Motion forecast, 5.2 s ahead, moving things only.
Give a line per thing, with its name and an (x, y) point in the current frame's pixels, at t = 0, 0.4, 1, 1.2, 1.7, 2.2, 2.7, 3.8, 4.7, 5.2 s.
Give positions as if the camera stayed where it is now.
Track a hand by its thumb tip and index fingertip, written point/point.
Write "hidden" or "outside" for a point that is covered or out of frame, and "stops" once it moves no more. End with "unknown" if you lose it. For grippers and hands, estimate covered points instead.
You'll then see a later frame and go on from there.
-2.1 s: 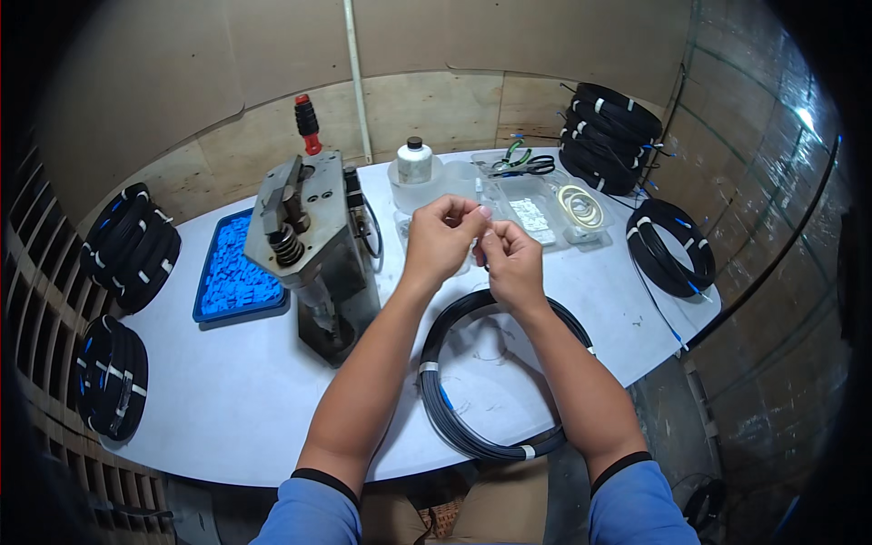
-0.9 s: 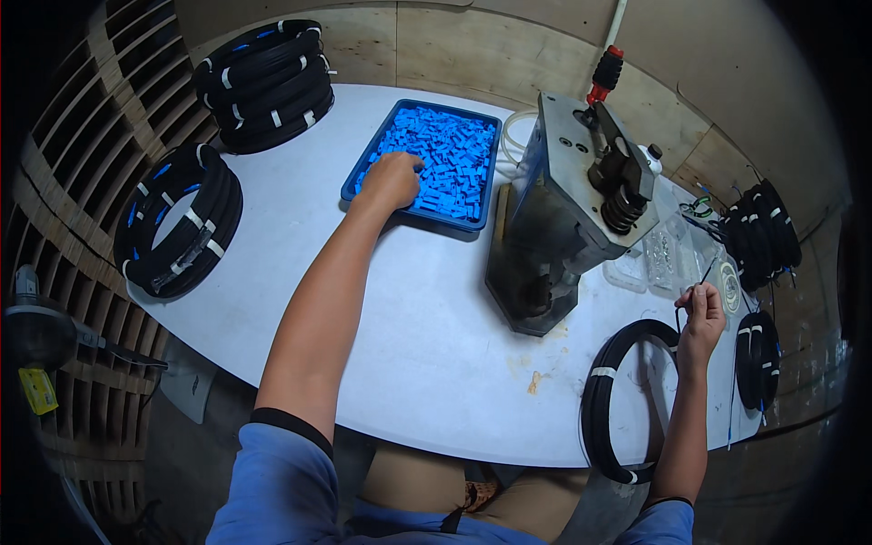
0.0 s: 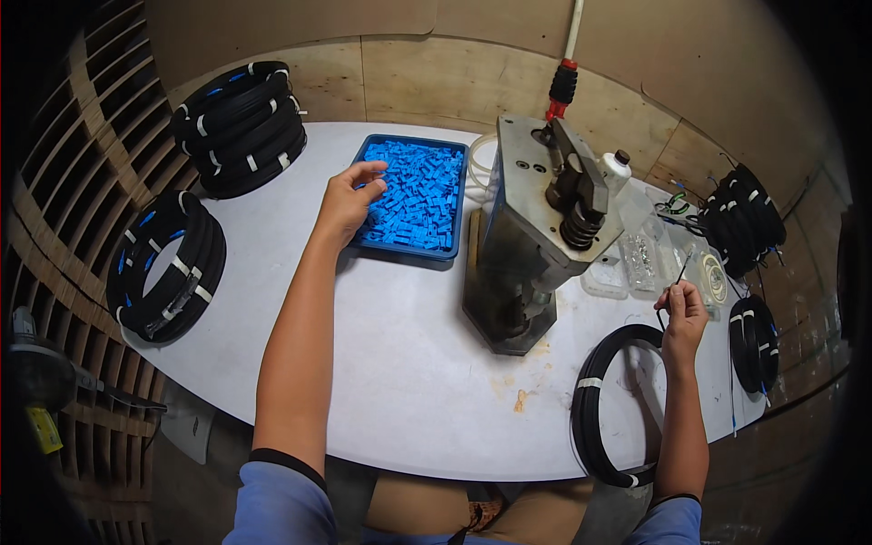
small blue connector housing: hidden (426, 112) (724, 211) (700, 233) (679, 242) (679, 248) (678, 250) hidden (679, 248) (680, 250)
coiled black cable with white tape bands: (632, 334) (634, 334) (646, 334) (654, 336) stops
left hand: (387, 185)/(387, 176) (412, 113)/(418, 99) (728, 216)/(725, 191) (700, 241)/(701, 218) (677, 246)/(679, 228) (678, 251)/(679, 237) (677, 254)/(677, 240) unknown

